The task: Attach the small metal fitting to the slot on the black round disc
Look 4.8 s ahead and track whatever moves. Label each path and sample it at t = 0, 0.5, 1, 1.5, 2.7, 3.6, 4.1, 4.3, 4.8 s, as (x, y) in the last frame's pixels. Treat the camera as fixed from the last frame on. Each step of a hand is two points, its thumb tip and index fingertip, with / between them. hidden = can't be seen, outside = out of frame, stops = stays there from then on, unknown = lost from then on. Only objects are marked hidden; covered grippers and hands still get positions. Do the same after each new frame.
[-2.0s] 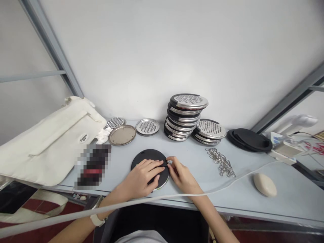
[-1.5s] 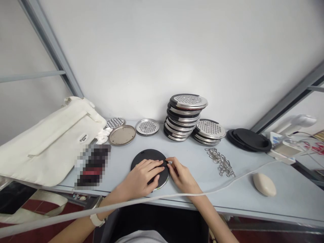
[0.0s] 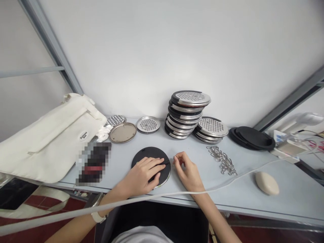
small metal fitting: (175, 158) (170, 158) stops
right hand: (175, 159)/(175, 162) (172, 160)/(170, 157) (171, 163)/(166, 158) (170, 163)/(166, 158) (169, 164)/(167, 159) (171, 162)/(168, 157) (171, 162)/(167, 160) stops

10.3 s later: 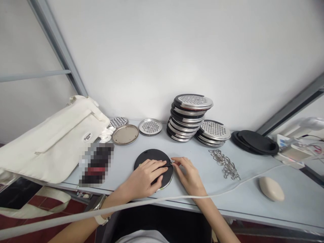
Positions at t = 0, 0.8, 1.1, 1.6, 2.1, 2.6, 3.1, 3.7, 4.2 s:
left hand: (161, 177)/(169, 170) (161, 177)/(170, 170) (160, 189)/(169, 170) (161, 188)/(168, 171) (162, 188)/(168, 171) (162, 190)/(168, 173) stops
right hand: (175, 164)/(171, 160) (175, 164)/(172, 162) (176, 164)/(175, 165) (175, 163)/(173, 163) (177, 162)/(177, 165) (176, 163)/(172, 158) (175, 164)/(169, 160) stops

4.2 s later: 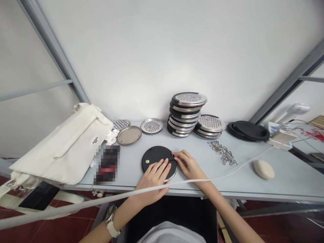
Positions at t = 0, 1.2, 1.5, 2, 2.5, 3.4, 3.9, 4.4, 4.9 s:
right hand: (177, 158)/(171, 155) (177, 158)/(173, 156) (177, 158)/(173, 154) (178, 156)/(175, 158) (180, 155)/(178, 159) (176, 157)/(172, 155) stops

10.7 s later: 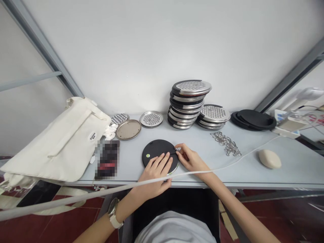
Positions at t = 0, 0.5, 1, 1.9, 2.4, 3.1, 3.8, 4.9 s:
right hand: (178, 153)/(175, 150) (178, 153)/(175, 149) (178, 151)/(176, 148) (183, 148)/(181, 149) (180, 150)/(179, 150) (181, 149)/(178, 150) (178, 153)/(174, 149) (178, 152)/(173, 149)

